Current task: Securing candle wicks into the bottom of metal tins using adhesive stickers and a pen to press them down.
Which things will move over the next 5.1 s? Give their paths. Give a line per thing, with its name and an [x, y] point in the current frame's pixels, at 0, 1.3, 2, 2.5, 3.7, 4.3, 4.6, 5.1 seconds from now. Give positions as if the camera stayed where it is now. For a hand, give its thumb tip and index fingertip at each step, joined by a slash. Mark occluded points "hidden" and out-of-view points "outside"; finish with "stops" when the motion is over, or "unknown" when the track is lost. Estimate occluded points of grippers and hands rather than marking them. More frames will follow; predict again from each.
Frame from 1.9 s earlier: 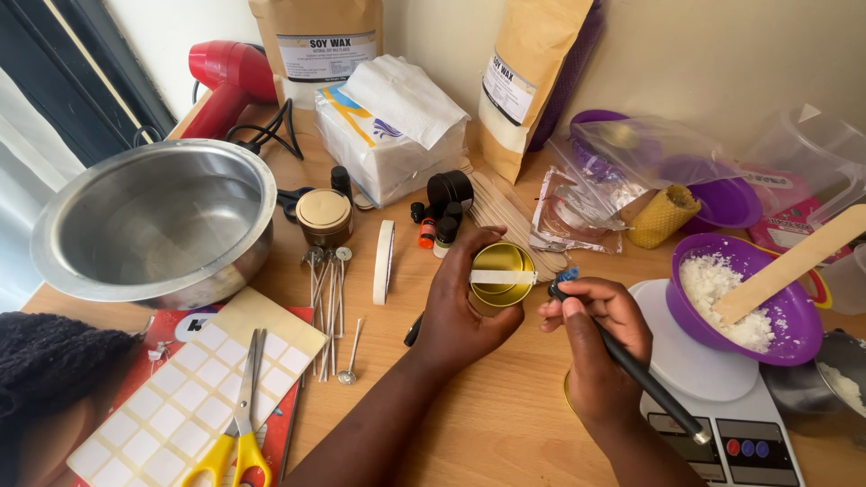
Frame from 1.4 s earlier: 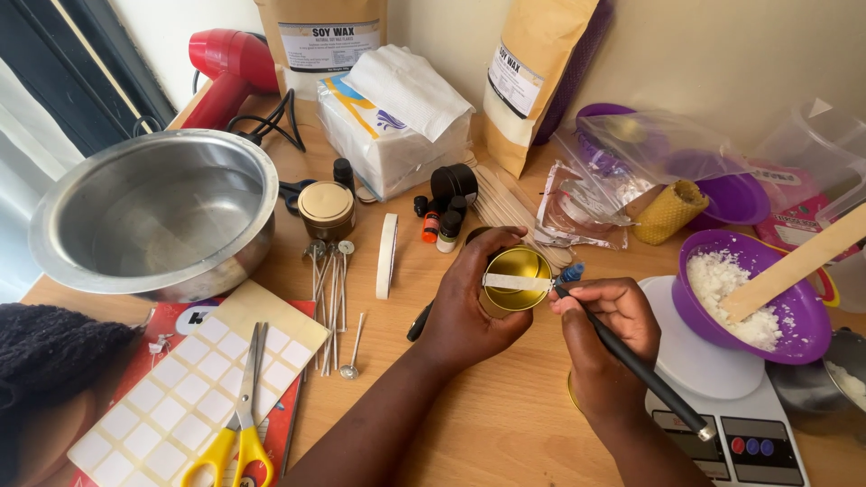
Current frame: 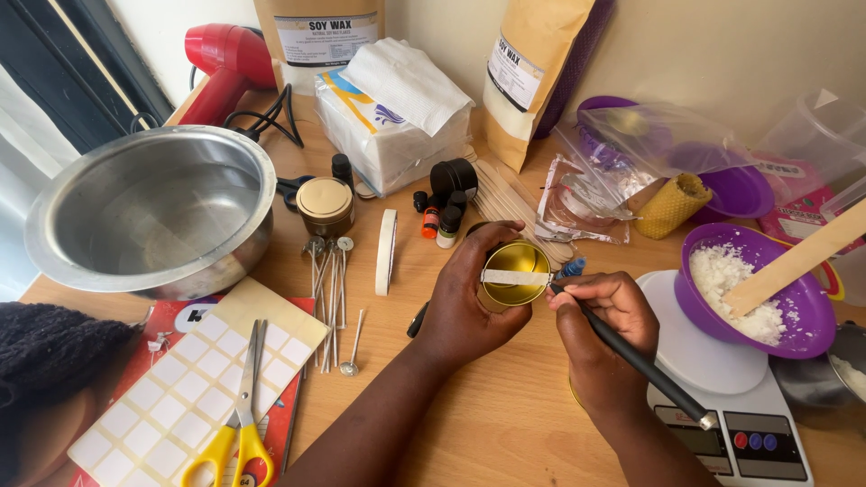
small gold metal tin: [516, 275] [517, 275] [516, 276] [502, 260] [506, 256] [531, 371] [442, 357] [458, 406]
black pen: [632, 356] [632, 353] [632, 354] [629, 348] [535, 338] [535, 338] [536, 341] [538, 325]
white adhesive tape strip: [516, 277] [517, 278] [516, 277] [502, 264] [505, 259] [529, 361] [445, 348] [469, 397]
left hand: [522, 297]/[518, 231] [524, 295]/[519, 230] [528, 296]/[518, 232] [516, 284]/[496, 222] [524, 278]/[491, 217] [527, 389]/[501, 357] [445, 370]/[429, 328] [439, 370]/[399, 309]
right hand: [564, 296]/[571, 296] [566, 292]/[576, 290] [563, 295]/[573, 296] [567, 289]/[578, 280] [555, 279]/[581, 326] [538, 296]/[555, 322] [520, 319]/[564, 340] [534, 295]/[535, 317]

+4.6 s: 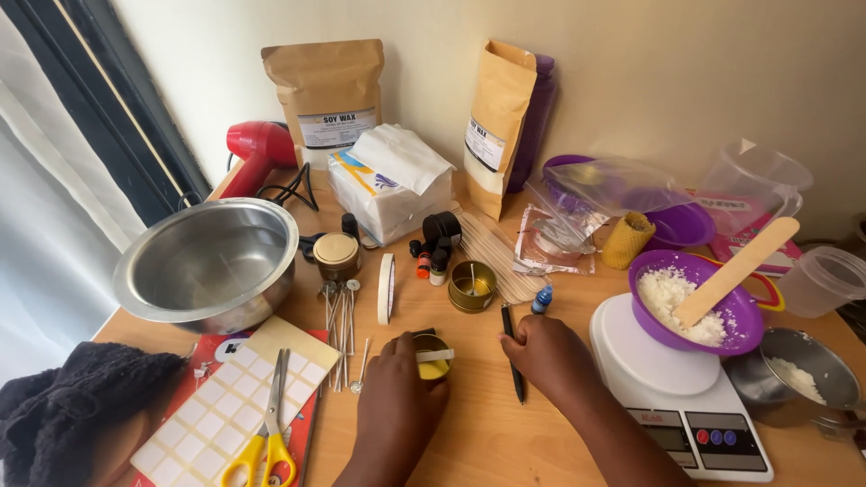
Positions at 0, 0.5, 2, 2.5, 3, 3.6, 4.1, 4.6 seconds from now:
small gold metal tin: [430, 360] [439, 385] [439, 385] [439, 385] [451, 367] [496, 294] [494, 298] [497, 309]
black pen: [513, 353] [509, 335] [515, 307] [562, 280] [562, 345] [555, 362] stops
black pen cap: [422, 333] [422, 333] [472, 318] [518, 300] [559, 365] hidden hidden hidden
white adhesive tape strip: [434, 356] [449, 382] [449, 382] [449, 382] [449, 372] [497, 294] [489, 296] hidden
left hand: [438, 381]/[425, 348] [430, 375]/[397, 327] [476, 324]/[484, 309] [492, 330]/[483, 290] [452, 399]/[477, 336] [528, 312]/[489, 254] [511, 314]/[491, 267] [494, 306]/[512, 274]
right hand: [501, 338]/[537, 352] [507, 313]/[509, 332] [506, 320]/[506, 317] [571, 280]/[561, 280] [563, 321]/[573, 316] [521, 296]/[511, 280] [507, 309]/[526, 270] [506, 309]/[505, 303]

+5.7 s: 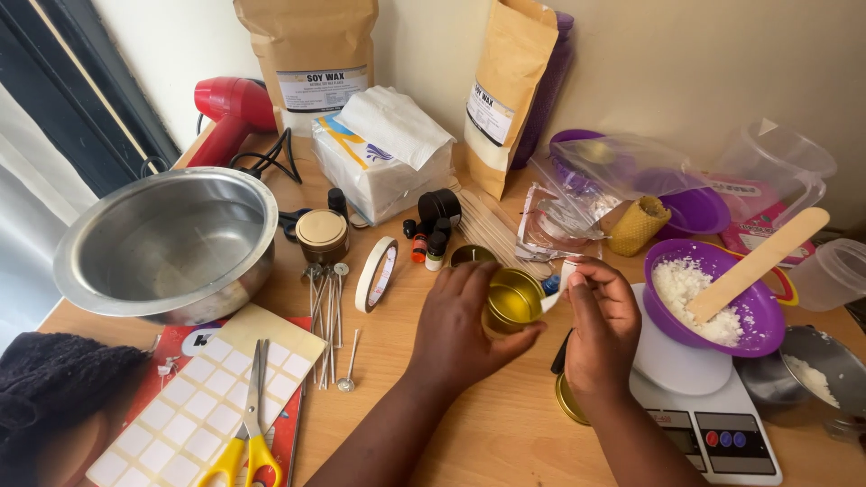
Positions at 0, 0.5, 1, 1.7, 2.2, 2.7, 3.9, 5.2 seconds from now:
small gold metal tin: [513, 300] [466, 282] [434, 290] [432, 313] stops
white adhesive tape strip: [558, 287] [564, 288] [552, 289] [548, 285] [536, 280] [549, 271] [534, 274] [528, 278]
candle wick with metal tab: [352, 361] [352, 361] [352, 361] [365, 357] [353, 361] [411, 349] [517, 270] [514, 301]
left hand: [546, 327]/[502, 267] [483, 304]/[442, 260] [459, 302]/[412, 278] [337, 397]/[350, 406] [359, 389]/[357, 386] [414, 380]/[408, 384] [516, 306]/[525, 288] [516, 314]/[528, 296]
right hand: [578, 280]/[579, 271] [582, 281]/[579, 270] [564, 282]/[566, 265] [545, 286]/[561, 265] [527, 295]/[544, 262] [532, 295]/[554, 254] [530, 308]/[552, 262] [527, 309]/[542, 262]

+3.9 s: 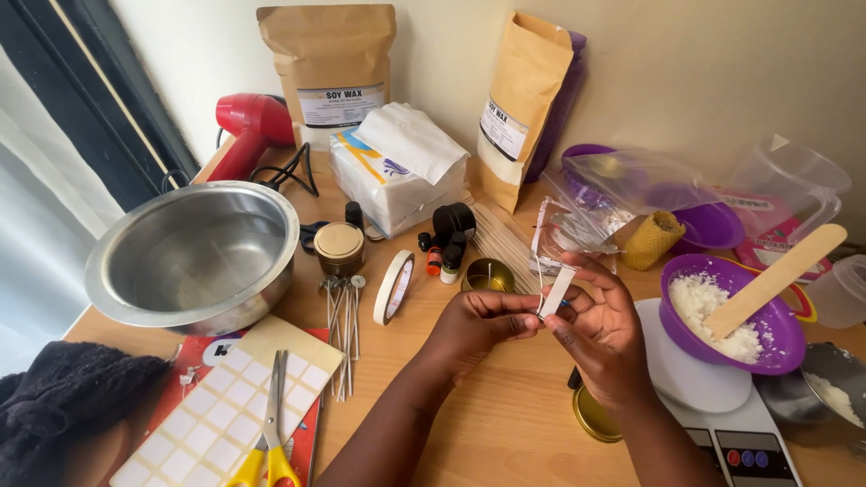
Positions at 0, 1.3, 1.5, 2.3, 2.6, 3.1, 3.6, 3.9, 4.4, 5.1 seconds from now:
white adhesive tape strip: [556, 291] [551, 294] [552, 294] [556, 290] [565, 294] [567, 301] [562, 301] [563, 306] [568, 307] [569, 312]
candle wick with metal tab: [540, 287] [538, 317] [538, 319] [538, 313] [546, 315] [549, 322] [550, 327] stops
left hand: [536, 322]/[544, 304] [537, 330]/[548, 311] [538, 331]/[547, 314] [535, 313]/[540, 316] [543, 318]/[545, 320] [548, 323]/[550, 327] [542, 327]/[548, 320] [547, 332]/[553, 327] [549, 338]/[554, 337] [555, 347]/[554, 335]
right hand: [551, 324]/[573, 279] [548, 325]/[563, 279] [547, 325]/[564, 278] [547, 322]/[569, 279] [556, 313]/[579, 287] [564, 311]/[586, 290] [584, 298]/[586, 277] [583, 295]/[583, 285] [582, 295]/[592, 285] [593, 292]/[614, 270]

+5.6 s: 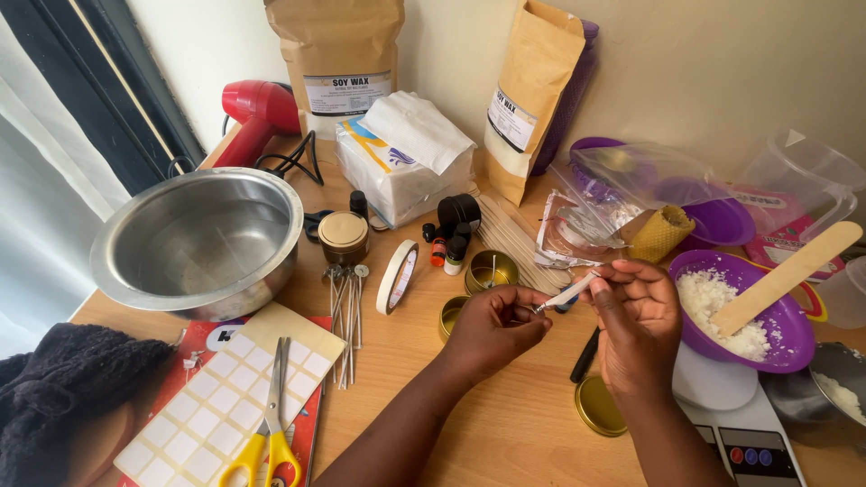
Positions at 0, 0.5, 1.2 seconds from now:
left hand: [549, 329]/[549, 305] [545, 325]/[546, 303] [532, 294]/[546, 297]
right hand: [598, 286]/[620, 264] [585, 280]/[596, 260] [544, 305]/[544, 294]

